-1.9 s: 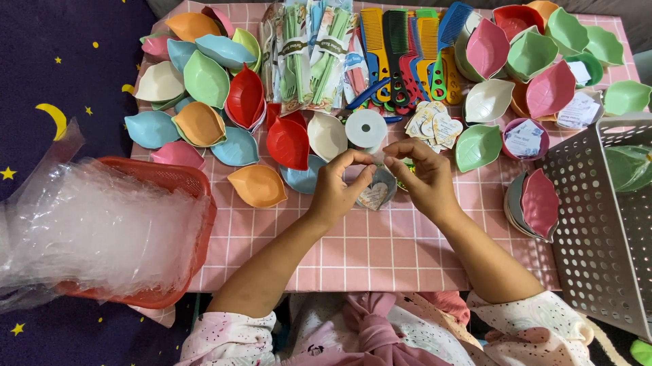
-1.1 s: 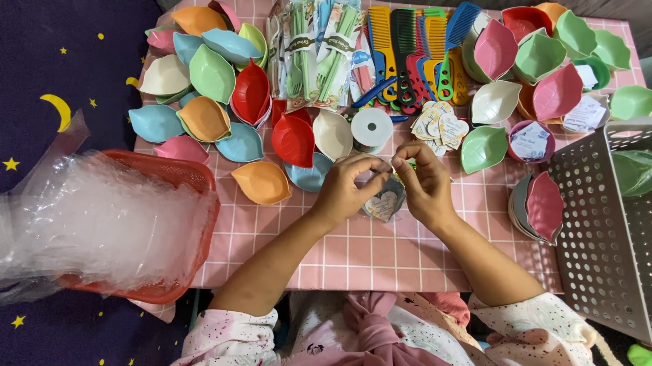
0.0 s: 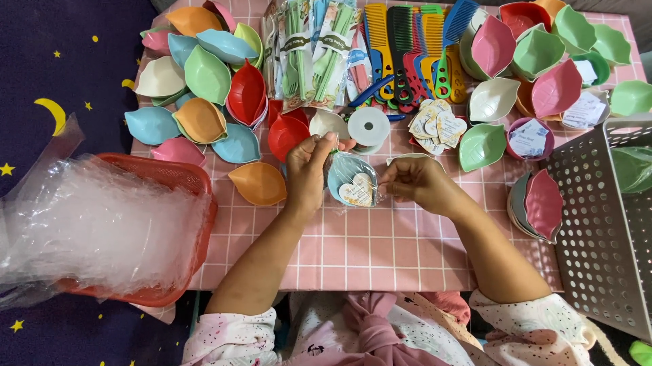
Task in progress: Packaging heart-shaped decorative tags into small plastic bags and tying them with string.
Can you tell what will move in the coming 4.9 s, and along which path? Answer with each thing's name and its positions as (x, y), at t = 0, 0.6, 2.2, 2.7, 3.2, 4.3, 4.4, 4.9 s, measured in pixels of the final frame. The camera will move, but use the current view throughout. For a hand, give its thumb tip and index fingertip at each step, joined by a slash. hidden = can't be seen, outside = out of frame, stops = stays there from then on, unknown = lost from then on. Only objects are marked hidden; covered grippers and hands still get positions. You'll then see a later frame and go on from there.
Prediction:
bagged blue leaf dish with heart tag: (352, 181) (364, 202) (628, 165) (642, 168) stops
left hand: (334, 132)/(344, 145) (368, 144)/(373, 161) (316, 139)/(330, 142) (315, 136)/(330, 141) (308, 134)/(323, 136) (244, 262)/(195, 263) (228, 255)/(190, 257) (164, 257)/(161, 267)
right hand: (381, 192)/(381, 186) (368, 187)/(370, 170) (620, 148)/(627, 148) unknown

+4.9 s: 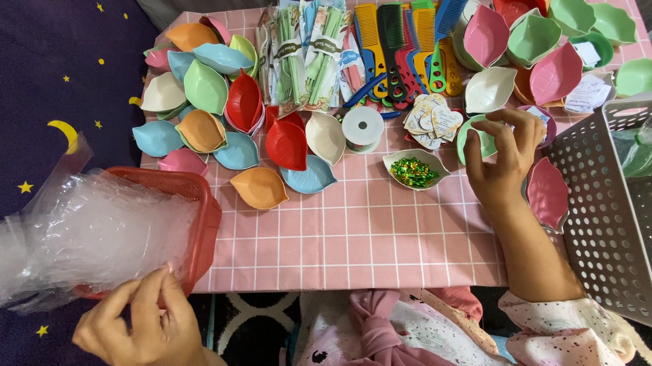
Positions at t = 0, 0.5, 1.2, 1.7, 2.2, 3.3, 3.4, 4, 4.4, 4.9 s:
red leaf-shaped dish: (286, 144) (286, 144) (285, 146) (280, 155) (380, 108) (373, 139) (374, 144) (371, 168) (363, 158) (363, 157)
small clear plastic bag: (143, 239) (156, 271) (239, 278) (231, 270) (348, 220) (378, 184) (371, 182) (355, 197) (353, 187) (353, 188)
left hand: (162, 261)/(161, 271) (158, 320)/(163, 320) (172, 329)/(180, 320) (187, 297)/(196, 291) (331, 180)/(344, 180) (353, 153)/(363, 146) (356, 164)/(368, 146) (350, 160)/(361, 146) (340, 151)/(351, 143) (339, 150)/(349, 144)
right hand: (476, 130)/(476, 128) (436, 133)/(442, 130) (285, 124)/(284, 124) (289, 125)/(282, 114) (403, 92)/(386, 49) (392, 106)/(383, 93) (396, 107)/(385, 99) (385, 130)/(379, 127) (444, 112)/(447, 103) (437, 128)/(453, 116)

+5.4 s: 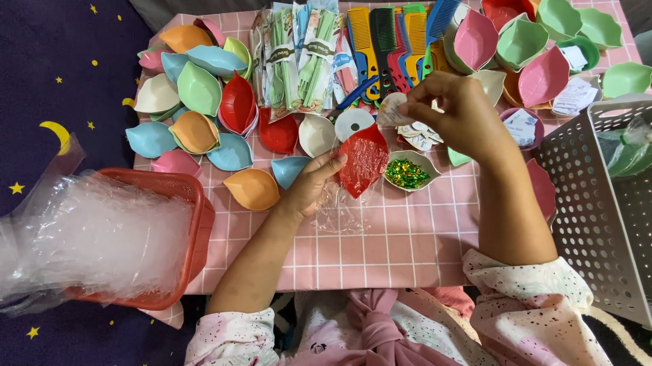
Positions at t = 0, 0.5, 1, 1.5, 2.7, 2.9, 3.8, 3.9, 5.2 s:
red leaf-shaped dish: (363, 160) (363, 167) (357, 159) (352, 160) (354, 184) (355, 181) (362, 191) stops
heart-shaped paper tag: (395, 110) (363, 156) (358, 158) (352, 159) (356, 188) (354, 184) (356, 197) stops
left hand: (342, 155)/(353, 146) (347, 156)/(358, 145) (338, 153)/(347, 140) (333, 149)/(344, 138) (344, 152)/(357, 153) (346, 154)/(358, 151) (365, 177)/(378, 166) (361, 172)/(374, 163) (356, 166)/(357, 164)
right hand: (405, 112)/(407, 111) (368, 147)/(370, 142) (366, 136)/(367, 128) (358, 148)/(359, 140) (360, 148)/(359, 147) (362, 139)/(360, 138) (365, 159)/(361, 157) (364, 158)/(360, 157) (369, 159)/(365, 156)

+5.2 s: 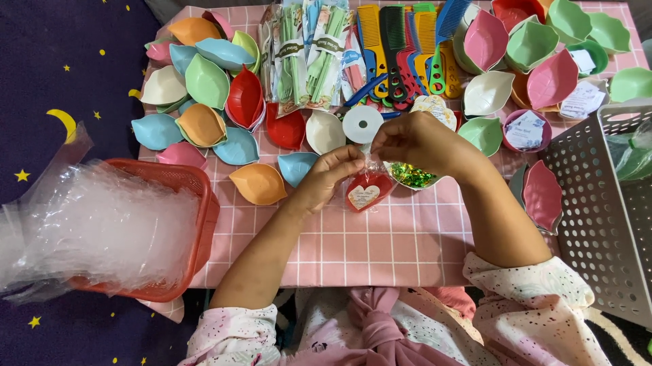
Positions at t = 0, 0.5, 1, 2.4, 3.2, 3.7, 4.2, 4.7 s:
red leaf-shaped dish: (368, 189) (368, 190) (369, 195) (357, 189) (361, 187) (362, 195) (359, 196) (356, 206)
small clear plastic bag: (368, 183) (368, 184) (368, 190) (359, 184) (361, 181) (362, 189) (360, 189) (357, 200)
heart-shaped paper tag: (364, 196) (363, 199) (366, 203) hidden (359, 195) (359, 205) (354, 205) (352, 214)
left hand: (363, 164)/(365, 161) (361, 165)/(367, 160) (362, 165)/(365, 164) (356, 159)/(362, 158) (359, 159)/(360, 155) (356, 164)/(359, 159) (363, 173)/(363, 155) (365, 178)/(360, 165)
right hand: (377, 157)/(373, 153) (374, 162)/(364, 145) (369, 172)/(364, 166) (364, 152)/(357, 152) (370, 162)/(363, 150) (368, 165)/(362, 163) (373, 170)/(362, 161) (373, 173)/(362, 170)

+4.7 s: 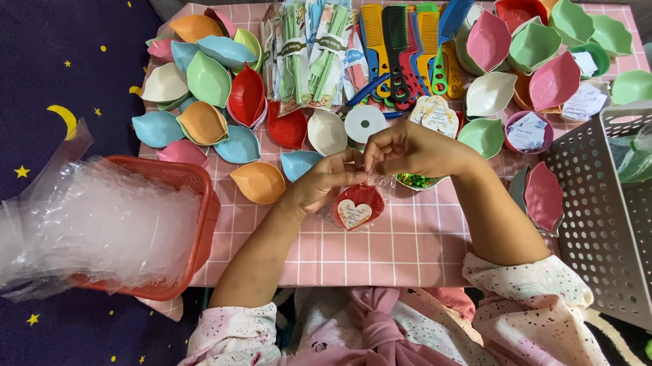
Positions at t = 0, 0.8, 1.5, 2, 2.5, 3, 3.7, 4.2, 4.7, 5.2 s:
red leaf-shaped dish: (358, 205) (355, 183) (357, 185) (359, 182) (366, 183) (370, 178) (370, 184) (368, 182) (361, 177) (353, 182)
small clear plastic bag: (359, 199) (357, 178) (358, 181) (359, 178) (366, 181) (368, 176) (370, 182) (368, 181) (360, 175) (353, 178)
heart-shaped paper tag: (354, 213) (357, 192) (361, 194) (362, 190) (369, 186) (374, 182) (371, 190) (370, 189) (366, 184) (355, 190)
left hand: (367, 178)/(362, 165) (358, 163)/(357, 159) (366, 164)/(363, 157) (360, 162)/(360, 160) (357, 160)/(355, 162) (354, 155)/(358, 157) (362, 159)/(367, 148) (356, 157)/(362, 150) (346, 151)/(351, 144) (346, 146)/(349, 145)
right hand: (375, 173)/(364, 170) (365, 166)/(360, 146) (368, 160)/(361, 159) (370, 164)/(371, 160) (361, 161)/(367, 163) (372, 156)/(368, 155) (365, 159)/(367, 155) (365, 158)/(368, 152) (365, 148)/(359, 151) (370, 168)/(367, 163)

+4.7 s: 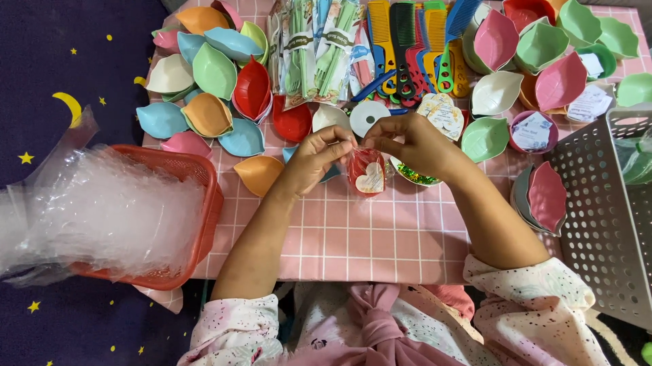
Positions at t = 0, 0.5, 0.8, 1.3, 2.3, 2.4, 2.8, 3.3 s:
red leaf-shaped dish: (366, 172) (357, 177) (357, 185) (360, 186) (369, 189) (373, 193) (380, 194) (383, 193)
small clear plastic bag: (365, 170) (357, 173) (357, 181) (360, 183) (370, 186) (373, 190) (380, 191) (383, 190)
heart-shaped paper tag: (370, 179) (359, 185) (359, 194) (360, 194) (370, 196) (373, 200) (380, 201) (385, 198)
left hand: (351, 146)/(356, 139) (351, 141)/(355, 139) (352, 147)/(353, 147) (361, 155)/(365, 153) (366, 160)/(372, 157) (370, 165)/(375, 163) (377, 167)/(381, 167) (380, 171)/(384, 171)
right hand: (370, 143)/(365, 146) (375, 163)/(372, 158) (390, 155)/(392, 153) (418, 166)/(414, 168) (417, 167)/(418, 168) (416, 168)/(414, 169) (394, 171)/(394, 169) (389, 169)/(390, 171)

